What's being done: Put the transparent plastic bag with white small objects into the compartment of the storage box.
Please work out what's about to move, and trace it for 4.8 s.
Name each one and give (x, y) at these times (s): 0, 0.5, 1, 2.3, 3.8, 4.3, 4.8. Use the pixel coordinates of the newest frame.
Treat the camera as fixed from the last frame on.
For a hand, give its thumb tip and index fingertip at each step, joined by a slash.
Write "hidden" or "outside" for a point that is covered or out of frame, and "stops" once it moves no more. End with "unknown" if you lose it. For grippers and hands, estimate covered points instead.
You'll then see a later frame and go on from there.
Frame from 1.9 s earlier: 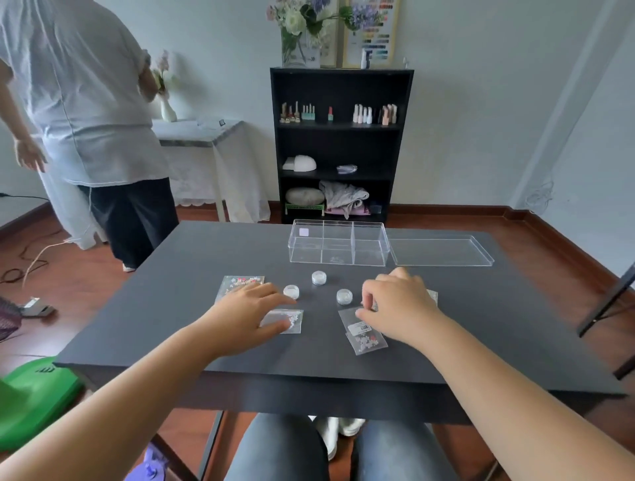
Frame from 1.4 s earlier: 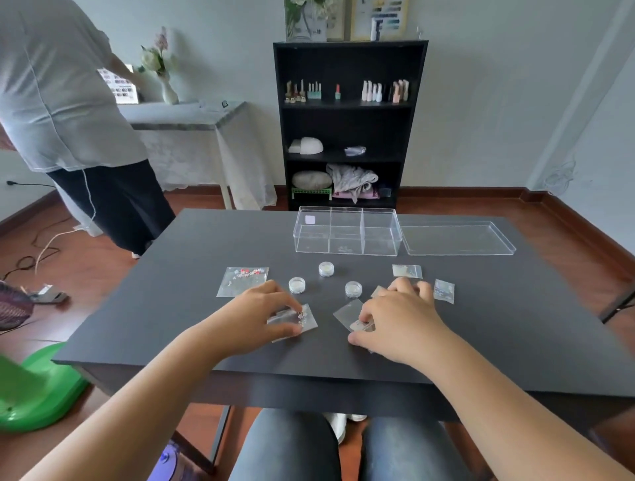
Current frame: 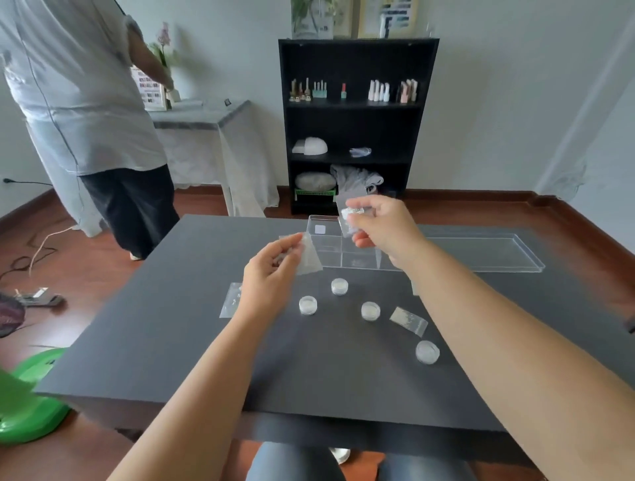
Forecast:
clear plastic bag with white label: (351, 217) (328, 229) (320, 237) (328, 251) hidden hidden hidden
clear plastic bag of small white pieces: (302, 255) (298, 260) (299, 262) (328, 248) (325, 252) hidden hidden
clear plastic bag of red and white charms: (232, 300) (232, 300) (232, 300) hidden (311, 228) (338, 243) (346, 249)
left hand: (298, 249)/(304, 237) (293, 260)/(287, 245) (294, 261)/(288, 246) (320, 230)/(332, 229) (302, 223)/(301, 209) (326, 226)/(332, 231) (318, 230)/(316, 245)
right hand: (351, 217)/(347, 204) (343, 234)/(328, 225) (328, 244)/(323, 202) (354, 237)/(349, 242) (355, 239)/(353, 225) (355, 237)/(353, 217) (356, 238)/(354, 220)

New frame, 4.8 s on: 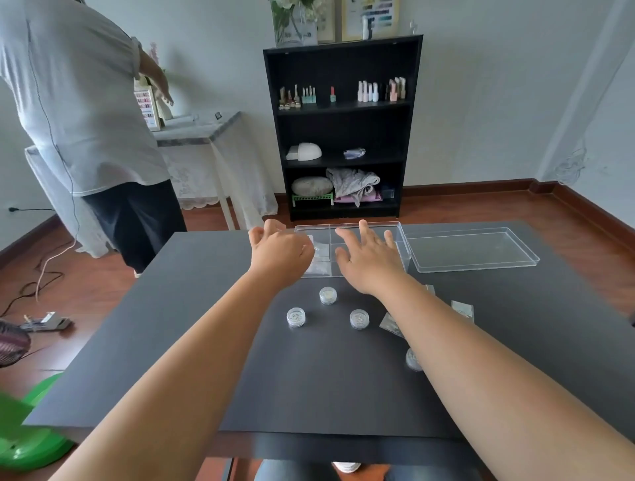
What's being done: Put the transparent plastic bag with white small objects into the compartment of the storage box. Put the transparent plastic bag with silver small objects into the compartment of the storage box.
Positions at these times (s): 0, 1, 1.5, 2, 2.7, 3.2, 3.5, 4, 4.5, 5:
small zip bag of silver pieces: (391, 324) (404, 327) (409, 330) (401, 281) (348, 229) (352, 246) (344, 264) stops
small zip bag of bluish silver pieces: (462, 310) (458, 313) (461, 310) (465, 290) (406, 219) (390, 230) (373, 225) (353, 257) (349, 262) (349, 262)
small zip bag of pale pieces: (430, 290) (430, 290) (430, 290) (430, 290) (430, 290) (430, 290) (430, 290) (430, 290) (430, 290) (415, 292)
left hand: (302, 241)/(301, 256) (405, 340)/(413, 315) (403, 341)/(409, 319) (407, 285)/(410, 276) (339, 218)/(350, 219) (351, 228)/(349, 237) (334, 234)/(336, 238) (327, 239)/(327, 229) (329, 243)/(328, 230) (329, 244)/(326, 230)
right hand: (341, 246)/(339, 228) (450, 327)/(448, 299) (453, 330)/(444, 291) (458, 306)/(458, 282) (416, 225)/(404, 216) (400, 227)/(398, 221) (385, 222)/(381, 219) (353, 242)/(344, 243) (413, 253)/(407, 254) (415, 295)/(420, 281)

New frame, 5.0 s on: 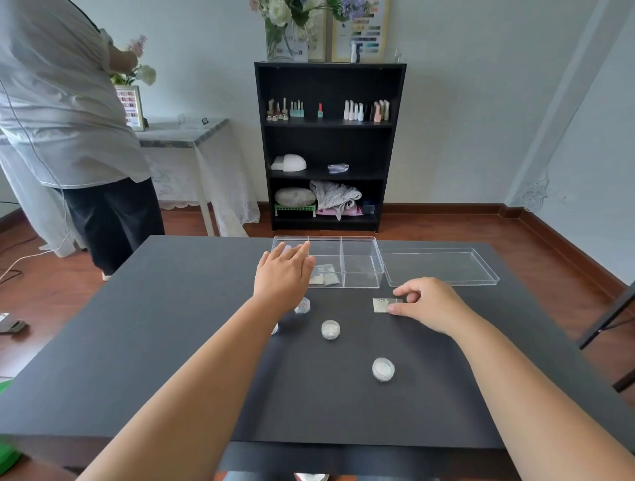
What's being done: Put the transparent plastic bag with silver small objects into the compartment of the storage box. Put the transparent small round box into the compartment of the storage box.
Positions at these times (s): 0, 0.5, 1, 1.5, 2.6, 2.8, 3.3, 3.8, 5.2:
small zip bag of pale pieces: (386, 305) (377, 282) (329, 250) (324, 276) stops
small round clear jar: (330, 329) (330, 329) (330, 329) (330, 329) (333, 332) (334, 333) (345, 253) (351, 252) hidden
small round clear jar: (383, 369) (383, 369) (383, 369) (383, 369) (383, 369) (385, 355) (378, 252) (367, 268) (370, 281)
left hand: (307, 255)/(305, 241) (309, 255)/(308, 239) (310, 256)/(309, 240) (311, 255)/(309, 240) (330, 342)/(341, 327) (335, 342)/(343, 331) (348, 260)/(357, 243) (359, 256)/(353, 246) (358, 256)/(352, 273)
right hand: (386, 308)/(392, 295) (387, 285)/(385, 280) (343, 238)/(328, 241) (326, 264)/(321, 236) (376, 390)/(366, 357) (380, 372)/(374, 347) (371, 256)/(374, 247) (363, 277)/(367, 269) (379, 249)/(374, 239)

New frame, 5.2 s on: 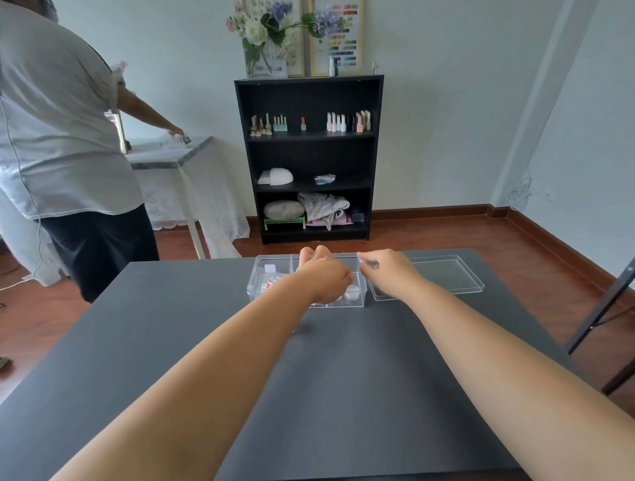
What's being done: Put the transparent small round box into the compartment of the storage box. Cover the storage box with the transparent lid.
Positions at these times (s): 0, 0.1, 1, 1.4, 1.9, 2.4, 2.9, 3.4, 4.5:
small round clear jar: (253, 354) (253, 354) (253, 354) (253, 359) (260, 339) (330, 262) (333, 283) stops
small round clear jar: (286, 327) (286, 327) (286, 327) (285, 328) (314, 332) (363, 262) (353, 272) (353, 285) hidden
transparent rectangular lid: (427, 277) (427, 277) (427, 277) (427, 277) (427, 277) (427, 277) (427, 277) (427, 277) (413, 279)
left hand: (340, 271)/(336, 289) (332, 273)/(337, 289) (264, 279)/(272, 282) (263, 353)/(266, 337) (271, 346)/(278, 332) (340, 270)/(336, 253) (344, 284)/(338, 279) (334, 270)/(335, 261) (379, 287)/(376, 270)
right hand: (361, 263)/(357, 253) (362, 262)/(357, 252) (325, 279)/(310, 280) (278, 331)/(272, 320) (309, 338)/(297, 325) (356, 264)/(362, 249) (349, 276)/(352, 273) (347, 283)/(347, 285) (464, 265)/(463, 255)

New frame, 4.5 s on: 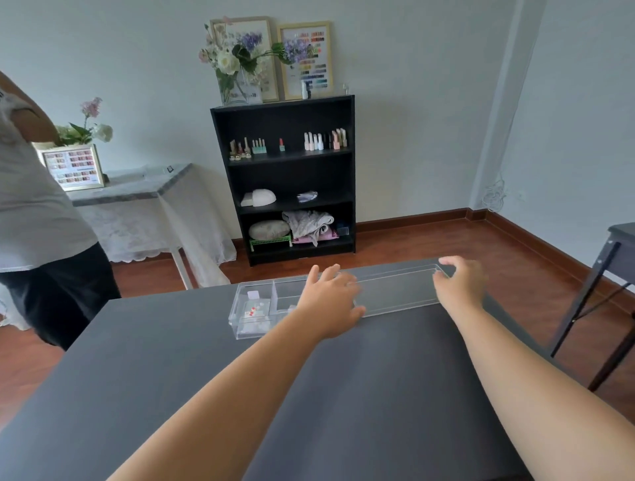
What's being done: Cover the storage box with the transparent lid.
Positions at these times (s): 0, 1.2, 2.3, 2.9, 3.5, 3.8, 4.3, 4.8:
transparent rectangular lid: (395, 292) (380, 254) (290, 287) (293, 293) (293, 292) (294, 292) (291, 291) (289, 285)
left hand: (362, 304)/(358, 286) (299, 225)/(312, 228) (239, 287)/(235, 272) (244, 297)/(241, 282) (243, 291)/(242, 280) (244, 292)/(244, 282) (279, 307)/(277, 290) (275, 303)/(275, 283)
right hand: (442, 274)/(441, 264) (445, 244)/(463, 223) (346, 285)/(346, 264) (344, 284)/(346, 267) (344, 277)/(344, 266) (345, 277)/(345, 267) (316, 300)/(315, 287) (316, 293)/(311, 282)

